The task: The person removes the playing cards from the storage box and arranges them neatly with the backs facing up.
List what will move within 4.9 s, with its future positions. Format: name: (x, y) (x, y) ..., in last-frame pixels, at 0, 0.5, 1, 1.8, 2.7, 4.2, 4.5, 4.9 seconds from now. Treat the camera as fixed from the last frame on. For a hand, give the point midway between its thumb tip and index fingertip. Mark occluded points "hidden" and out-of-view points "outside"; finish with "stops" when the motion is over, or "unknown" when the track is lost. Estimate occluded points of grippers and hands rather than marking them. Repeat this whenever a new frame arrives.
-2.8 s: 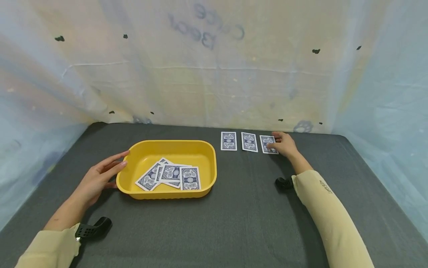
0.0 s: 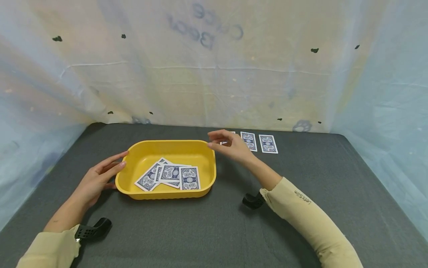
blue-backed playing card: (190, 178) (190, 178) (190, 178) (190, 178) (190, 179) (182, 175) (182, 172) (182, 165)
right hand: (206, 141) (189, 146) (175, 153) (171, 165) (175, 174) (172, 171) (172, 167) (173, 159)

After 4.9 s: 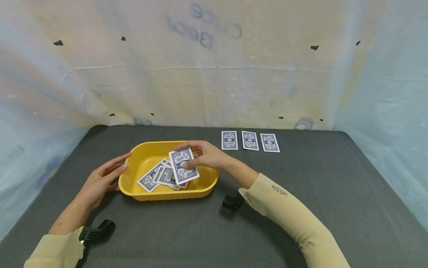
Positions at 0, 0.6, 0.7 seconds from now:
blue-backed playing card: (184, 165) (193, 163) (195, 162)
right hand: (175, 160) (183, 157) (186, 156)

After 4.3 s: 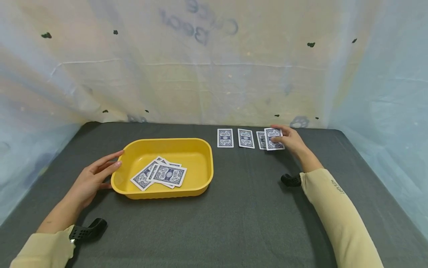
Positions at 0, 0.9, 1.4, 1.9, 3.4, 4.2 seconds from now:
blue-backed playing card: (275, 139) (285, 138) stops
right hand: (269, 132) (282, 130) (285, 132) (284, 134) (274, 129) (250, 133)

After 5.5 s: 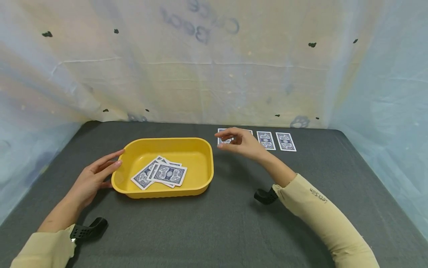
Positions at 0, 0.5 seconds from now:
right hand: (215, 142) (198, 145)

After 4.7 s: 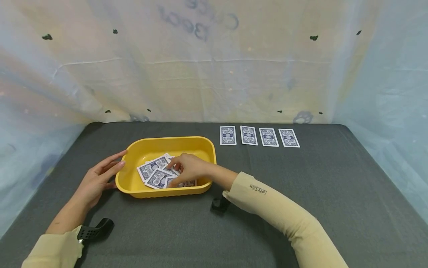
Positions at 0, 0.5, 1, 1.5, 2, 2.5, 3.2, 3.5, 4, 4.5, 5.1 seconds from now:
blue-backed playing card: (182, 182) (186, 180) (186, 181) (186, 180) (181, 176) (176, 172) (182, 167) (183, 164) (192, 158) (204, 151) (223, 143)
right hand: (164, 179) (167, 179) (174, 179) (172, 177) (170, 166) (171, 161) (180, 156) (182, 156) (192, 149) (206, 143) (226, 136)

